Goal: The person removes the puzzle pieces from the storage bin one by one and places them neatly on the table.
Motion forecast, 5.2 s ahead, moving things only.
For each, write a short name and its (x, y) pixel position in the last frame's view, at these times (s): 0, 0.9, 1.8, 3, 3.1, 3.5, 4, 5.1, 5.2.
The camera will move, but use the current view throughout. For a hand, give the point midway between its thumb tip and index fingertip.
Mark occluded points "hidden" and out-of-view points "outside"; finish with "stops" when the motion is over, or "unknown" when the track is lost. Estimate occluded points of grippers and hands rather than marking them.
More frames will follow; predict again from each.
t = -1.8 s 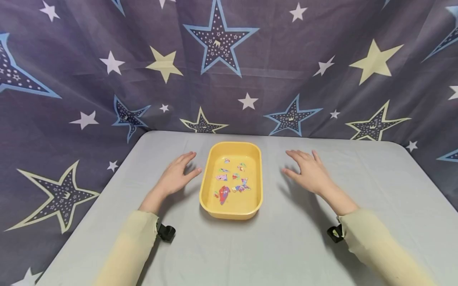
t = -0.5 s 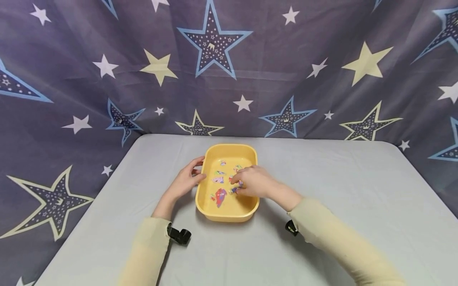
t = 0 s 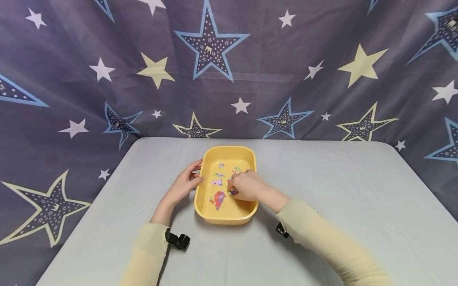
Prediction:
purple puzzle piece with yellow tip: (233, 192) (233, 193) (236, 199) (231, 190) (231, 188) (234, 178) (247, 168) (269, 159) (270, 159)
right hand: (227, 194) (229, 195) (231, 200) (228, 189) (228, 186) (232, 177) (244, 168) (266, 159) (266, 159)

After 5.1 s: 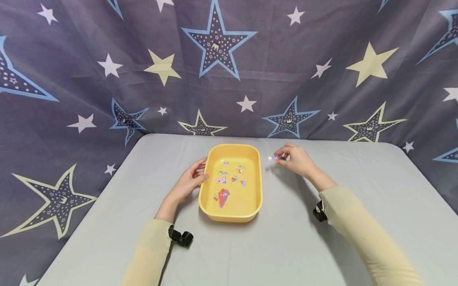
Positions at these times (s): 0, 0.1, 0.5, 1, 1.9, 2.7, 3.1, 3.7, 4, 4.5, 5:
right hand: (270, 158) (271, 158) (273, 161) (272, 163) (273, 165) (271, 163) (264, 161) (252, 162) (243, 167) (234, 175) (235, 180)

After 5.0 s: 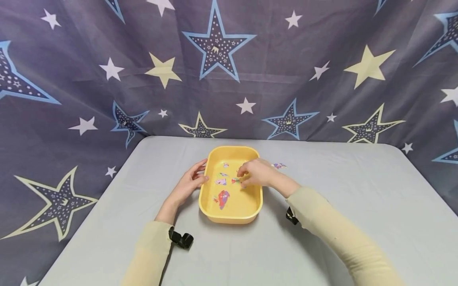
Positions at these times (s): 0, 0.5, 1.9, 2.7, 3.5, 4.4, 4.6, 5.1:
small pink and purple puzzle piece: (243, 184) (243, 183) (242, 180) (242, 174) (248, 165) (269, 156) (274, 155) (285, 157)
right hand: (235, 181) (237, 185) (238, 186) (236, 179) (241, 168) (262, 157) (267, 157) (277, 158)

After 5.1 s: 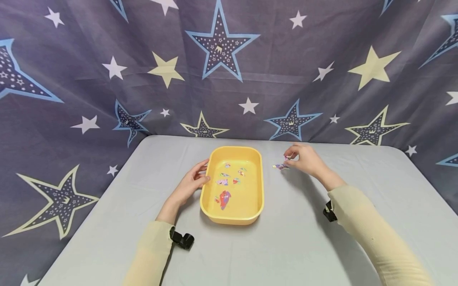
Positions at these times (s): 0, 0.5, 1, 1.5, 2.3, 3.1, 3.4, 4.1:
small pink and purple puzzle piece: (288, 158) (292, 160) (293, 165) (294, 166) (294, 166) hidden hidden (294, 166)
right hand: (280, 159) (285, 162) (288, 165) (288, 165) (288, 165) (275, 157) (261, 157) (234, 166)

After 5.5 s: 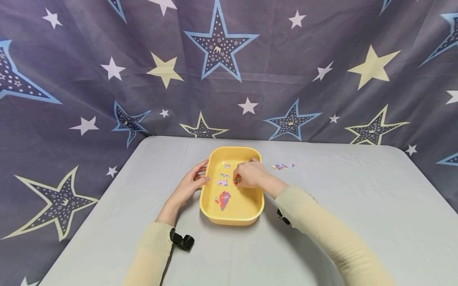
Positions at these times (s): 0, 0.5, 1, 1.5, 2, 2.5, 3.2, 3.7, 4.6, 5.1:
red and green strawberry puzzle piece: (235, 183) (234, 180) (234, 173) (240, 167) (254, 163) (269, 158) (288, 156) (298, 159) (304, 166) (304, 167)
right hand: (232, 185) (230, 183) (228, 174) (233, 168) (247, 162) (263, 158) (282, 155) (292, 158) (298, 165) (298, 166)

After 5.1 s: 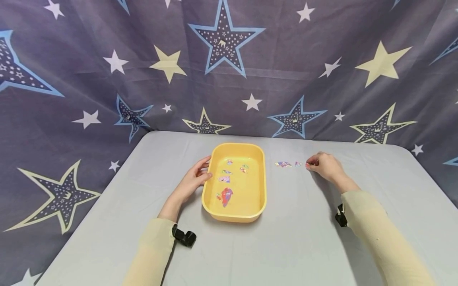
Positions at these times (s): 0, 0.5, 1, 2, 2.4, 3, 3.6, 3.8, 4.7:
right hand: (302, 164) (301, 161) (280, 160) (245, 165) (232, 173) (217, 189) (213, 197) stops

